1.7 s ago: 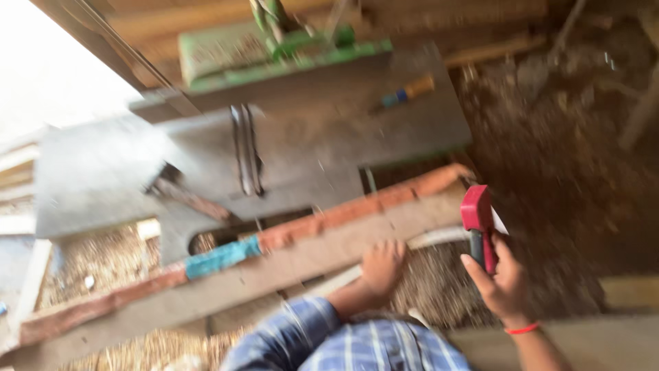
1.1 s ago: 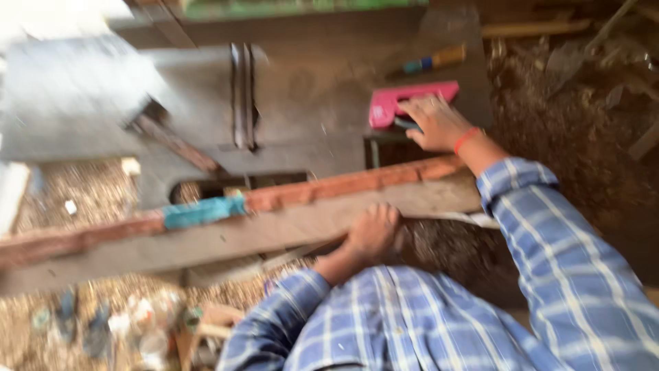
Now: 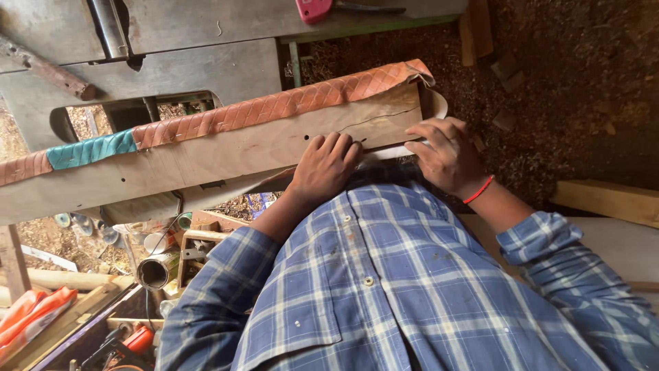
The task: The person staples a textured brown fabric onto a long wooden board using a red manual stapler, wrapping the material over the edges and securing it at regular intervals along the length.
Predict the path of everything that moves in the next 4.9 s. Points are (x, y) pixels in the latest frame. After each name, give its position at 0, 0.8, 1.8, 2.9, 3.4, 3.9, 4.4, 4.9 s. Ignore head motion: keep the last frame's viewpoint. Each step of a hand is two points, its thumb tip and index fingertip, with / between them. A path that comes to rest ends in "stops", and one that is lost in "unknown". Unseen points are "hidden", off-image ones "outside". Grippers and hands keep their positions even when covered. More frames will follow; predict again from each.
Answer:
red manual stapler: (317, 8) (317, 8) (317, 8) (317, 8) (317, 8) outside (431, 132) (417, 121)
long wooden board covered in brown and teal fabric: (191, 153) (187, 147) (182, 134) (181, 119) (169, 110) (175, 120) (168, 117) (155, 115)
left hand: (355, 162)/(357, 147) (362, 158)/(362, 145) (367, 128)/(376, 117) (377, 109)/(371, 101) (375, 109)/(370, 101) (385, 110)/(376, 101) (391, 102)/(381, 96) (393, 100)/(380, 95)
right hand: (419, 148)/(411, 148) (396, 150)/(398, 148) (395, 118)/(402, 112) (397, 98)/(399, 71) unknown

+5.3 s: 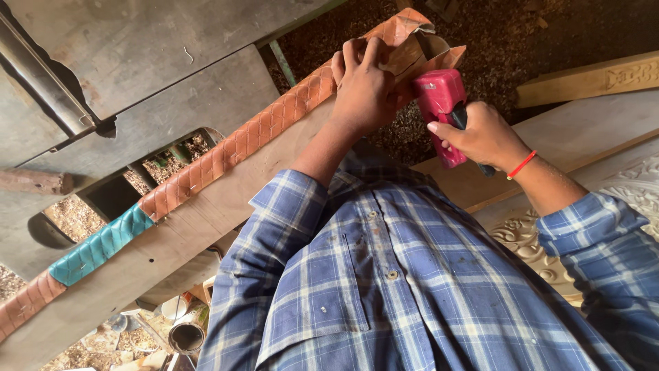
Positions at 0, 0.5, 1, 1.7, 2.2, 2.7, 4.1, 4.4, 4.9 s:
red manual stapler: (444, 113) (442, 111) (441, 109) (456, 146) (438, 126) (426, 131) (427, 114) (428, 116) (418, 145)
long wooden board covered in brown and teal fabric: (196, 204) (193, 207) (189, 214) (197, 221) (208, 214) (212, 221) (200, 223) (202, 223) (198, 230)
left hand: (407, 97)/(389, 95) (406, 99)/(390, 97) (404, 100)/(393, 96) (407, 103)/(392, 96) (385, 127)/(372, 114) (381, 122)/(371, 115) (374, 116)/(366, 114) (379, 117)/(367, 114) (362, 135)/(345, 121)
right hand: (432, 128)/(442, 130) (428, 129)/(447, 125) (421, 125)/(452, 126) (445, 158)/(456, 172) (431, 148)/(448, 156) (422, 153)/(445, 153) (411, 137)/(445, 133) (419, 140)/(439, 135) (413, 166)/(429, 166)

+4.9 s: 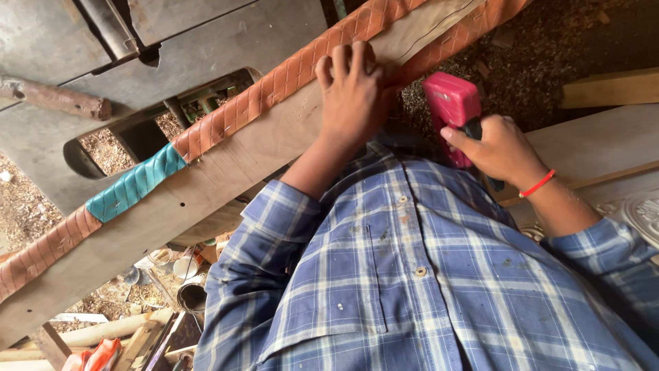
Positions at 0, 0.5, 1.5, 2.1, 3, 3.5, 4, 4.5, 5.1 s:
red manual stapler: (456, 113) (434, 101) (441, 95) (440, 92) (442, 156) (442, 150) (406, 122) (409, 126) (414, 118)
long wooden board covered in brown and teal fabric: (211, 168) (197, 171) (195, 164) (194, 165) (227, 190) (234, 189) (223, 187) (220, 190) (214, 181)
left hand: (398, 91)/(381, 74) (385, 89)/(367, 88) (383, 84)/(377, 75) (387, 79)/(374, 67) (349, 136)/(330, 129) (375, 144)/(360, 137) (365, 126)/(356, 118) (373, 122)/(357, 116) (366, 112)/(360, 107)
right hand: (447, 135)/(464, 138) (427, 121)/(465, 127) (422, 122)/(458, 116) (428, 123)/(453, 122) (438, 173)/(454, 168) (434, 170)/(446, 168) (402, 148)/(429, 152) (404, 143)/(438, 145) (406, 135)/(444, 137)

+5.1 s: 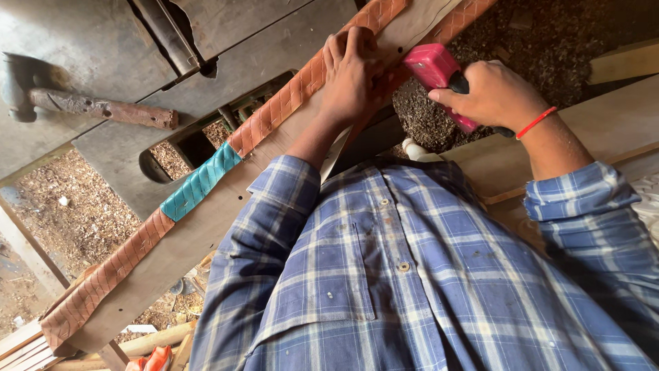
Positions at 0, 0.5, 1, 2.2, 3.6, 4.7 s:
red manual stapler: (441, 79) (444, 77) (434, 76) (449, 110) (440, 90) (439, 90)
long wooden board covered in brown and teal fabric: (255, 160) (252, 160) (245, 162) (255, 164) (276, 153) (271, 157)
left hand: (391, 78)/(384, 74) (389, 75)/(387, 66) (386, 79)/(386, 66) (391, 77)/(384, 72) (392, 90)/(381, 90) (391, 89)/(383, 86)
right hand: (433, 97)/(473, 96) (439, 100)/(474, 99) (429, 96)/(466, 97) (443, 126)/(469, 135) (434, 106)/(470, 111) (434, 108)/(476, 107)

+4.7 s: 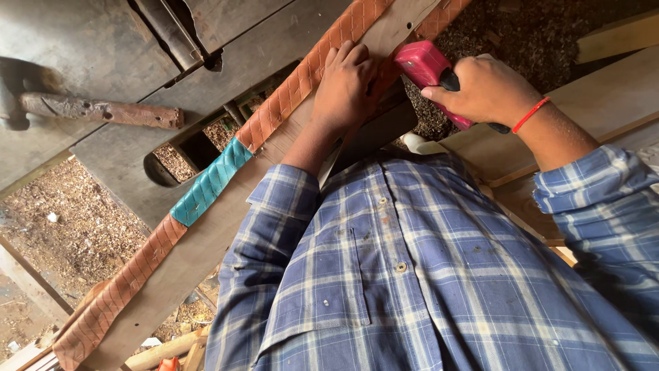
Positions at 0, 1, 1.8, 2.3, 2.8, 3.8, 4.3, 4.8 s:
long wooden board covered in brown and teal fabric: (266, 157) (267, 168) (320, 163) (357, 156) (356, 139) (351, 152) (340, 152) (321, 165)
left hand: (381, 79)/(373, 76) (383, 88)/(376, 80) (361, 216)/(342, 207) (312, 267)/(305, 266) (265, 274)/(277, 252) (237, 332)/(236, 302) (221, 338)/(215, 321) (210, 350)/(203, 333)
right hand: (425, 95)/(467, 91) (431, 109)/(464, 107) (408, 118)/(400, 84) (446, 141)/(432, 137) (451, 130)/(447, 137) (435, 131)/(437, 130) (425, 131)/(425, 129) (408, 130)/(403, 127)

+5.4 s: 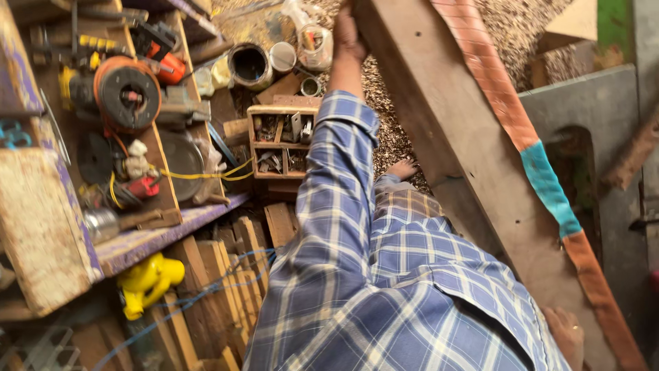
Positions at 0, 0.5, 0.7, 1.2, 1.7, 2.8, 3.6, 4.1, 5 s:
long wooden board covered in brown and teal fabric: (541, 247) (545, 254) (549, 254) (556, 227) (539, 262) (598, 306) (559, 291) (548, 283) (595, 292)
left hand: outside outside outside (387, 30)/(383, 15) (439, 201)/(468, 184) outside/(601, 364) (589, 367)/(592, 359) (583, 359)/(591, 360) (581, 344)/(593, 341)
right hand: (516, 321)/(521, 309) (541, 323)/(545, 312) (540, 320)/(543, 310) (551, 302)/(556, 307) (576, 334)/(584, 343) outside outside outside outside

